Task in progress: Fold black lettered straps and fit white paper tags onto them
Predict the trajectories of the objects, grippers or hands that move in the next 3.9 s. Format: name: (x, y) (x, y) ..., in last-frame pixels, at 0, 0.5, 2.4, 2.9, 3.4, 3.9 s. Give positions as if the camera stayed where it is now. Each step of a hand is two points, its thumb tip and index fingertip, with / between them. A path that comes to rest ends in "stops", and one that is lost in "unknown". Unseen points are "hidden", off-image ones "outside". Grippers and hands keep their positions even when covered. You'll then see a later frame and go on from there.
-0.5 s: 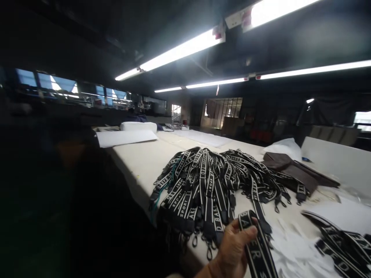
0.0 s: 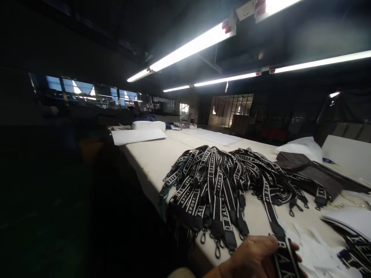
black lettered strap: (286, 264) outside hidden hidden hidden hidden
left hand: (275, 240)/(295, 250) (312, 273)/(300, 240) unknown

